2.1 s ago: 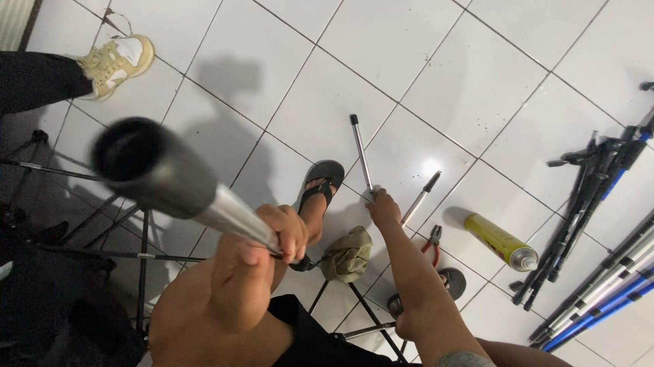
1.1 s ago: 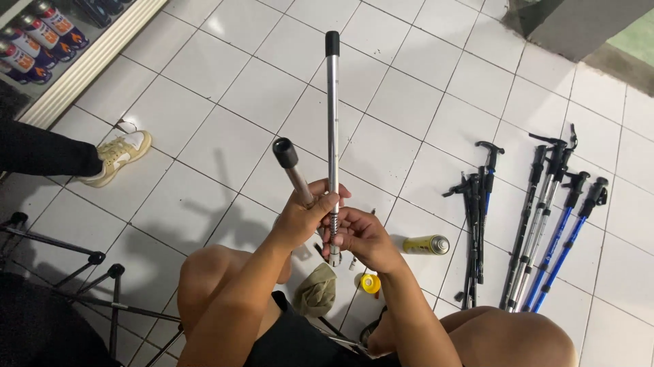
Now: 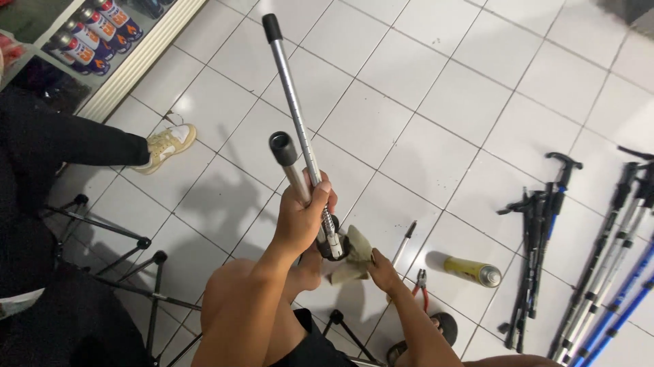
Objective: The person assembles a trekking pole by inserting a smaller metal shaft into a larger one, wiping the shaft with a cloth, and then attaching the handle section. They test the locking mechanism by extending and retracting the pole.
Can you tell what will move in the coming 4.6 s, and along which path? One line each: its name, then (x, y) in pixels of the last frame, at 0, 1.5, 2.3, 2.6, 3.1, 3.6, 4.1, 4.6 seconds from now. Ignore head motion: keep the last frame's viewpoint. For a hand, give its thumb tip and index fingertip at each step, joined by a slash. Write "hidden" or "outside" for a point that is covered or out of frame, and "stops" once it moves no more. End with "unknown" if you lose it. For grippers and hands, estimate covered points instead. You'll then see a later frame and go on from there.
silver trekking pole section with black handle: (302, 194) (371, 224) (385, 241) (383, 235) (373, 240) (399, 252) (410, 305) (402, 300)
silver inner shaft with spring and black cap: (302, 138) (367, 160) (386, 179) (378, 167) (363, 158) (408, 198) (510, 284) (527, 290)
olive green cloth: (354, 257) (401, 282) (397, 305) (393, 308) (401, 303) (442, 317) (547, 337) (571, 294)
left hand: (325, 184)/(328, 193) (383, 217)/(386, 216) (405, 244)/(402, 245) (406, 241)/(409, 244) (401, 238)/(403, 250) (422, 253)/(429, 256) (437, 317)/(425, 326) (436, 310)/(408, 331)
right hand: (365, 264)/(366, 257) (411, 270)/(403, 253) (416, 276)/(418, 271) (402, 297)/(413, 268) (399, 290)/(411, 277) (459, 300)/(457, 234) (559, 313)/(565, 257) (633, 272)/(611, 261)

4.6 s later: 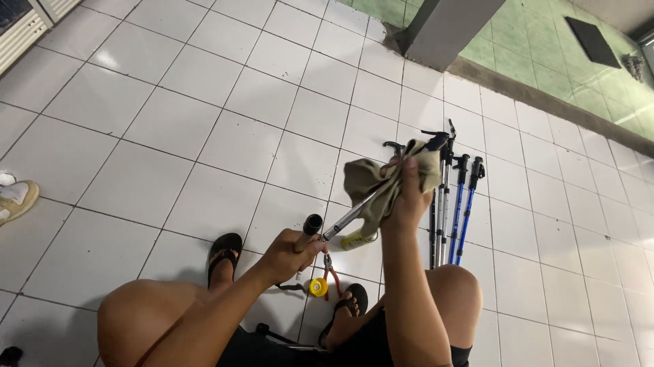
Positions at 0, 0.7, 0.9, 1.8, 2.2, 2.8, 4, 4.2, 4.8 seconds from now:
silver trekking pole section with black handle: (300, 245) (299, 254) (286, 244) (303, 254) (280, 240) (261, 224) (273, 225) (252, 222) (295, 234)
silver inner shaft with spring and black cap: (370, 199) (372, 205) (348, 186) (363, 202) (333, 176) (306, 151) (239, 172) (207, 173) (278, 181)
olive green cloth: (386, 186) (376, 198) (322, 221) (375, 194) (313, 215) (304, 277) (300, 257) (295, 265) (278, 296)
left hand: (325, 241)/(311, 267) (324, 252)/(315, 277) (308, 241)/(301, 267) (322, 249)/(311, 269) (311, 237)/(303, 262) (283, 214)/(294, 218) (297, 226)/(291, 224) (282, 213)/(276, 210) (316, 243)/(315, 229)
right hand: (408, 163)/(402, 165) (391, 173)/(388, 180) (302, 222)/(303, 218) (381, 166)/(386, 165) (312, 213)/(309, 205) (300, 267)/(297, 250) (311, 233)/(308, 230) (313, 242)/(315, 233) (317, 251)/(314, 218)

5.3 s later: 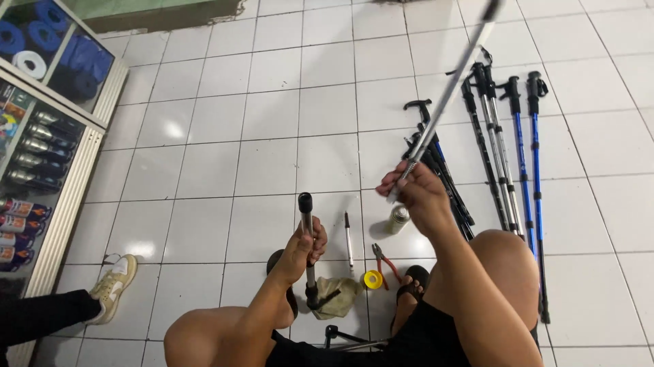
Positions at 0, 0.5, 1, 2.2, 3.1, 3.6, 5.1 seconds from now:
silver trekking pole section with black handle: (309, 248) (311, 244) (287, 261) (254, 282) (262, 278) (266, 269) (236, 274)
silver inner shaft with spring and black cap: (440, 107) (510, 156) (437, 154) (413, 180) (389, 177) (418, 189) (381, 197)
left hand: (304, 234)/(320, 230) (331, 240)/(322, 242) (316, 251)/(306, 256) (307, 250)/(298, 257) (308, 251)/(300, 256) (313, 247)/(307, 252) (291, 251)/(277, 261)
right hand: (397, 185)/(395, 171) (398, 195)/(401, 186) (356, 215)/(355, 206) (395, 182)/(390, 185) (417, 166)/(397, 161) (461, 156)/(463, 148) (429, 181)/(430, 187)

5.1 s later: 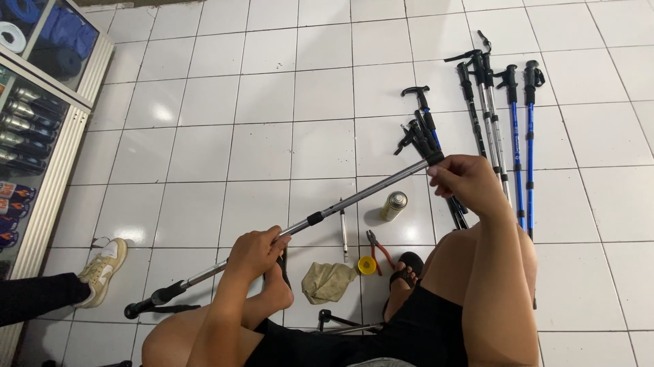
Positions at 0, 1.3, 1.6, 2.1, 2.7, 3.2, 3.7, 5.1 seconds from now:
silver trekking pole section with black handle: (233, 261) (231, 273) (238, 272) (242, 269) (242, 277) (239, 281) (243, 279) (226, 283)
silver inner shaft with spring and black cap: (382, 185) (344, 240) (340, 214) (365, 197) (396, 191) (381, 192) (390, 189) (370, 213)
left hand: (289, 238)/(275, 248) (310, 252)/(298, 260) (302, 241)/(292, 252) (304, 238)/(293, 253) (303, 247)/(291, 263) (299, 245)/(288, 262) (300, 246)/(289, 262) (295, 251)/(282, 266)
right hand: (432, 169)/(432, 175) (325, 216)/(314, 219) (344, 195)/(339, 209) (385, 177)/(395, 193) (449, 147)/(453, 165) (434, 152)/(419, 156) (456, 143)/(441, 137) (387, 182)/(383, 178)

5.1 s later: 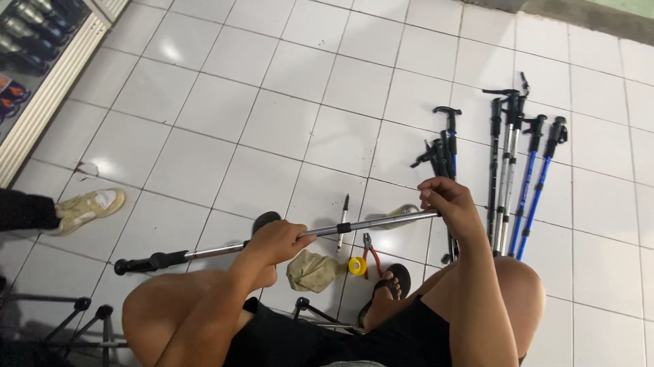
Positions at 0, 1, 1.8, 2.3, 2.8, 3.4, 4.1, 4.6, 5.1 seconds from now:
silver trekking pole section with black handle: (235, 248) (244, 244) (247, 245) (241, 245) (235, 236) (236, 232) (283, 216) (285, 218) (283, 230)
silver inner shaft with spring and black cap: (396, 219) (398, 214) (398, 209) (394, 210) (395, 212) (390, 204) (362, 248) (362, 249) (411, 176)
left hand: (312, 236)/(294, 246) (309, 232)/(291, 245) (310, 230)/(291, 244) (309, 230)/(289, 242) (306, 228)/(289, 238) (301, 226)/(286, 233) (304, 228)/(303, 226) (306, 227)/(307, 226) (319, 214)/(305, 231)
right hand: (423, 193)/(419, 188) (450, 187)/(440, 200) (443, 205)/(439, 195) (442, 190)/(438, 203) (439, 191)/(435, 205) (442, 199)/(436, 197) (380, 308)/(386, 246) (352, 254)/(343, 232) (368, 199)/(379, 180)

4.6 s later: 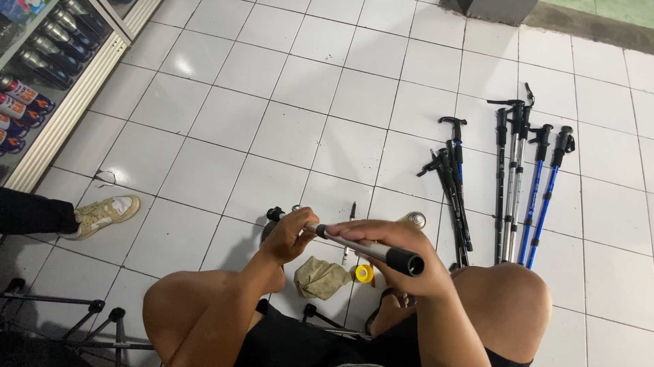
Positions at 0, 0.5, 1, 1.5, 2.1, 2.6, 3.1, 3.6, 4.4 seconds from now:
silver trekking pole section with black handle: (294, 222) (292, 234) (310, 240) (299, 223) (363, 252) (361, 206) (368, 221) (356, 203) (359, 203)
silver inner shaft with spring and black cap: (368, 248) (415, 181) (434, 199) (422, 153) (608, 156) (593, 88) (574, 40) (517, 37) (501, 35)
left hand: (314, 231)/(315, 230) (326, 219)/(313, 235) (348, 232)/(325, 250) (341, 212)/(327, 217) (358, 262)/(335, 272) (348, 222)/(341, 221) (354, 249)/(353, 239) (339, 217)/(344, 211) (348, 224)/(348, 221)
right hand: (358, 252)/(350, 231) (374, 203)/(384, 185) (456, 214)/(417, 226) (378, 204)/(367, 177) (457, 225)/(415, 236) (439, 172)/(408, 176) (380, 196)/(386, 180) (384, 178)/(384, 160) (394, 171)/(394, 154)

